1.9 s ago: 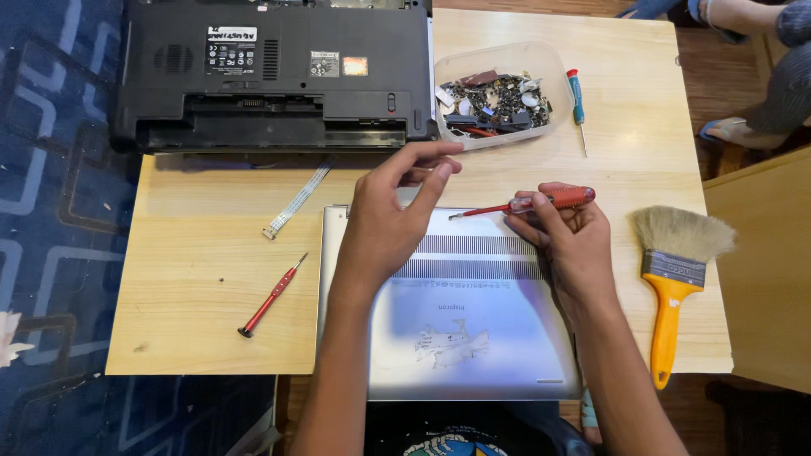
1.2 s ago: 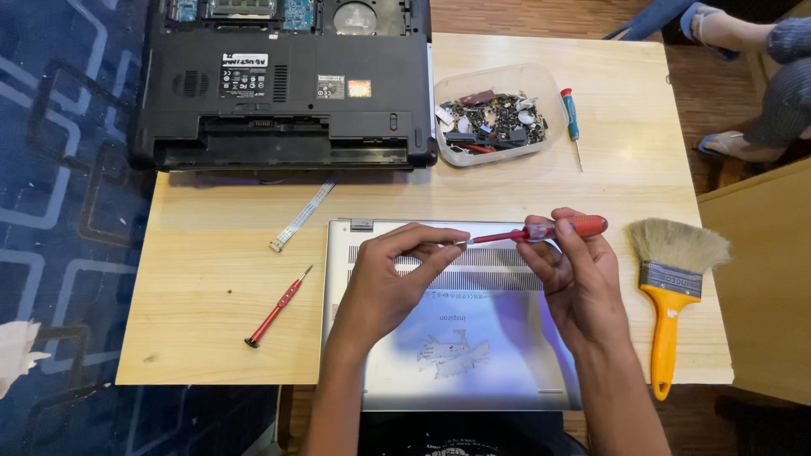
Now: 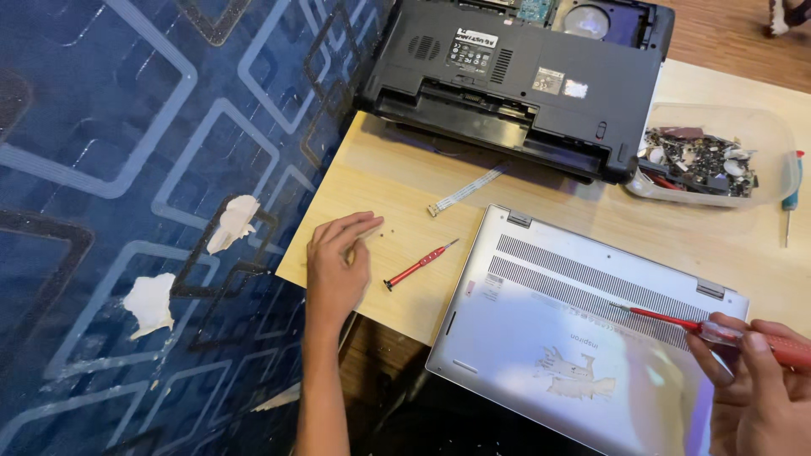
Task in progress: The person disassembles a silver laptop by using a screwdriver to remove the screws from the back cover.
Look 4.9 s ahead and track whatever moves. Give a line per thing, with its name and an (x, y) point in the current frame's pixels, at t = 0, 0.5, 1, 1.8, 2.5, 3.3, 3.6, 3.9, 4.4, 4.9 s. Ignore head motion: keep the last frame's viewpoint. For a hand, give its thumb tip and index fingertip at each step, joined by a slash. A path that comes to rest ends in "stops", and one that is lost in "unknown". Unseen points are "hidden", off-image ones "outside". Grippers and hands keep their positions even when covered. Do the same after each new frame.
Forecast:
large red-handled screwdriver: (729, 336) (728, 312) (576, 200) (579, 198) (566, 194) (555, 191) (583, 184) (565, 198) (585, 202) (564, 201)
left hand: (361, 244)/(381, 220) (377, 235)/(385, 220) (358, 239)/(377, 222) (365, 241)/(378, 224) (360, 242)/(358, 240) (503, 172)/(525, 149) (551, 171)/(577, 146) (549, 208)/(571, 169) (561, 187)/(584, 169) (501, 160)/(523, 155)
right hand: (752, 335)/(754, 325) (739, 307)/(754, 304) (556, 197)/(571, 192) (567, 191)/(590, 185) (549, 192)/(564, 186) (530, 195)/(547, 185) (550, 184)/(566, 183) (547, 216)/(554, 204) (552, 200)/(575, 197) (543, 200)/(561, 196)

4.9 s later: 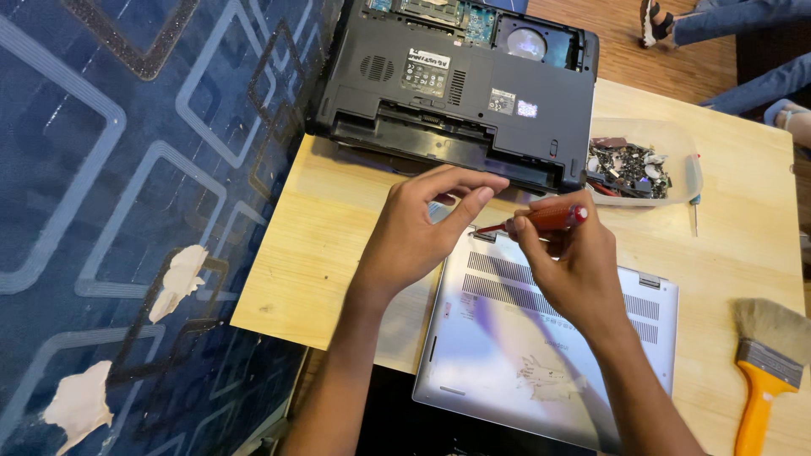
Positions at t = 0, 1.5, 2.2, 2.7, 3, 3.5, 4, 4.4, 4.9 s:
large red-handled screwdriver: (539, 222) (524, 181) (526, 194) (521, 181) (497, 175) (512, 180) (518, 178) (491, 175) (683, 266)
left hand: (489, 193)/(508, 186) (509, 200)/(537, 151) (523, 190)/(551, 168) (529, 199)/(540, 164) (529, 194)/(520, 147) (522, 196)/(542, 147) (531, 193)/(547, 143) (525, 194)/(509, 169) (456, 287)/(468, 261)
right hand: (518, 222)/(534, 217) (500, 205)/(513, 194) (496, 208)/(493, 173) (489, 214)/(500, 135) (487, 204)/(509, 150) (494, 213)/(512, 131) (500, 215)/(519, 131) (469, 226)/(487, 164) (682, 255)/(679, 250)

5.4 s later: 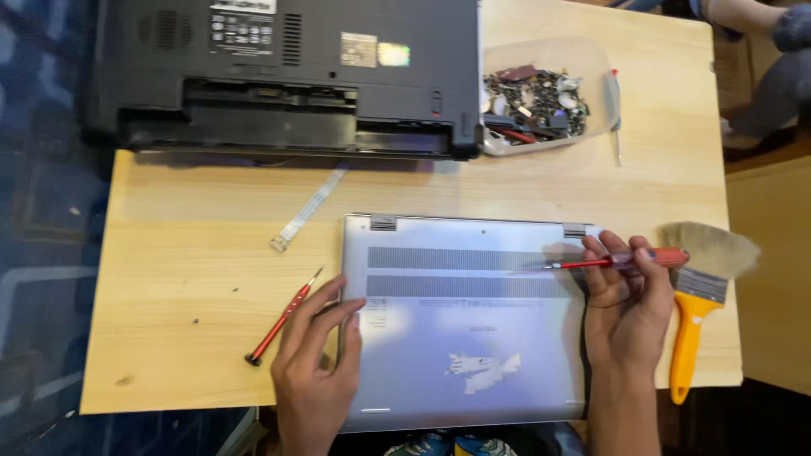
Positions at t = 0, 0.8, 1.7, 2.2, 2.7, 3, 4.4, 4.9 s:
large red-handled screwdriver: (623, 260) (666, 280) (676, 277) (673, 277) (670, 285) (663, 286) (653, 283) (448, 404)
left hand: (350, 316)/(363, 306) (344, 313)/(351, 305) (233, 362)/(234, 339) (347, 298)/(349, 289) (401, 335)/(389, 305) (398, 342)/(393, 315) (364, 455)/(316, 415) (357, 405)/(323, 382)
right hand: (638, 254)/(633, 243) (671, 267)/(669, 266) (675, 267)/(672, 267) (684, 262)/(680, 262) (681, 272)/(676, 268) (677, 272)/(670, 269) (668, 268)/(668, 283) (414, 415)/(426, 390)

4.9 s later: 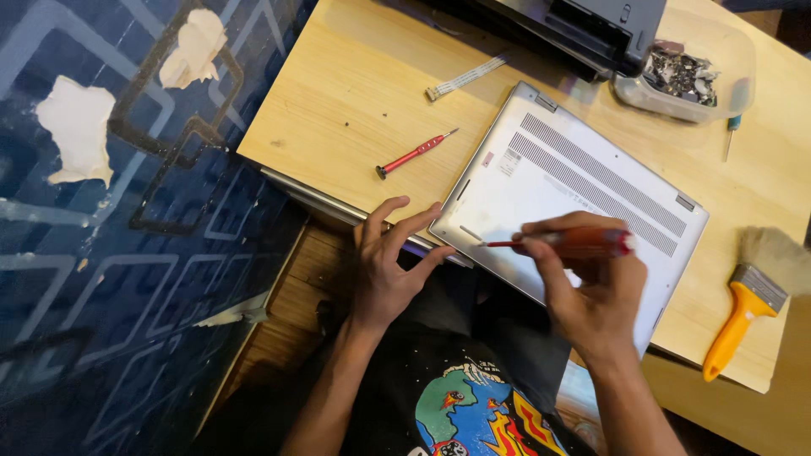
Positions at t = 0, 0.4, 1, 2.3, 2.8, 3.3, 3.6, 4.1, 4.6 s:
large red-handled screwdriver: (564, 242) (513, 238) (504, 244) hidden (695, 182) (672, 249) (651, 229) (728, 304) (645, 384)
silver laptop: (570, 215) (570, 215) (570, 215) (571, 227) (608, 221) (586, 227) (565, 231) (574, 250) (618, 247)
left hand: (453, 248)/(439, 213) (450, 253)/(434, 216) (447, 254)/(433, 216) (450, 256)/(490, 254) (512, 198)/(511, 140) (510, 269)/(488, 195) (467, 313)/(457, 237) (478, 283)/(496, 267) (553, 307)/(562, 263)
right hand: (529, 243)/(545, 230) (485, 238)/(503, 223) (474, 245)/(493, 232) (455, 261)/(428, 254) (666, 165)/(686, 158) (674, 234)/(677, 233) (644, 223)/(643, 211) (758, 292)/(755, 291) (725, 398)/(670, 371)

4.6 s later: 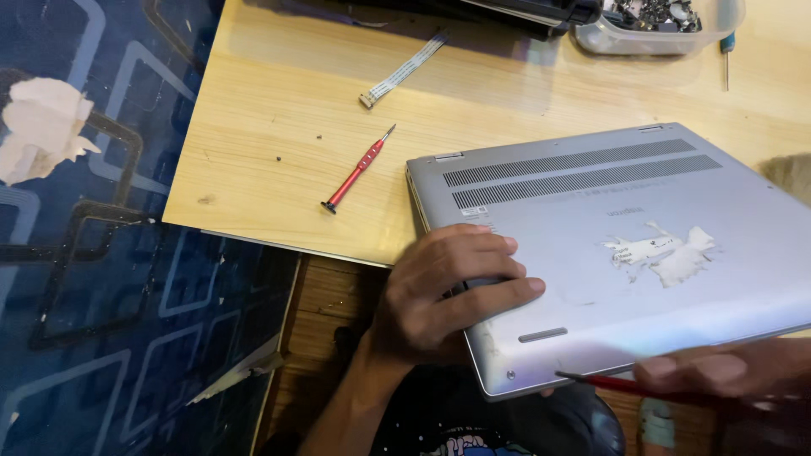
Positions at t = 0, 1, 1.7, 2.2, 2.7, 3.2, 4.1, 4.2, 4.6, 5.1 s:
large red-handled screwdriver: (684, 394) (730, 333) (605, 358) (579, 388) (577, 337) (587, 325) (688, 250) (685, 252) (674, 255) (667, 247)
silver laptop: (608, 241) (572, 182) (573, 188) (584, 199) (584, 199) (584, 199) (592, 166) (594, 165) (603, 158) (604, 160)
left hand: (536, 348)/(537, 285) (450, 261)/(518, 246) (451, 271)/(521, 246) (490, 388)/(536, 278) (552, 410)/(674, 454) (559, 340)/(594, 277) (484, 211)/(498, 172) (483, 213)/(497, 172) (481, 210)/(495, 168) (482, 206)/(496, 173)
right hand: (791, 400)/(713, 372) (795, 340)/(770, 324) (571, 345)/(598, 338) (536, 372)/(549, 371) (560, 341)/(561, 309) (556, 330)/(547, 309) (715, 233)/(691, 231) (715, 233)/(690, 233) (706, 236)/(677, 236) (693, 229)/(666, 227)

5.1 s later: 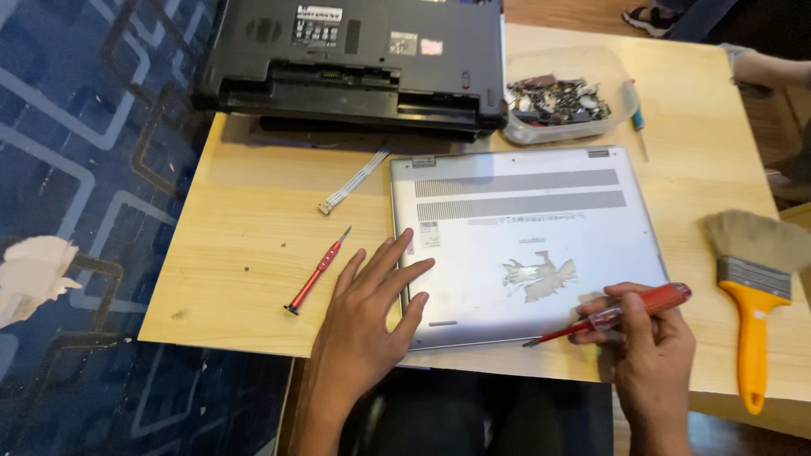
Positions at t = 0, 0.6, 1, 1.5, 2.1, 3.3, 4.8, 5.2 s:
large red-handled screwdriver: (615, 314) (595, 298) (598, 304) (639, 330) (516, 399) (463, 361) (524, 372) (498, 325)
left hand: (422, 296)/(431, 265) (456, 341)/(439, 246) (461, 344)/(434, 240) (461, 353)/(437, 242) (459, 362)/(428, 249) (394, 397)/(450, 321) (488, 370)/(480, 357) (420, 335)/(451, 273)
right hand: (632, 295)/(610, 294) (605, 283)/(587, 282) (610, 286)/(590, 287) (652, 310)/(636, 321) (499, 399)/(510, 388) (432, 374)/(442, 378) (504, 371)/(493, 338) (458, 326)/(480, 299)

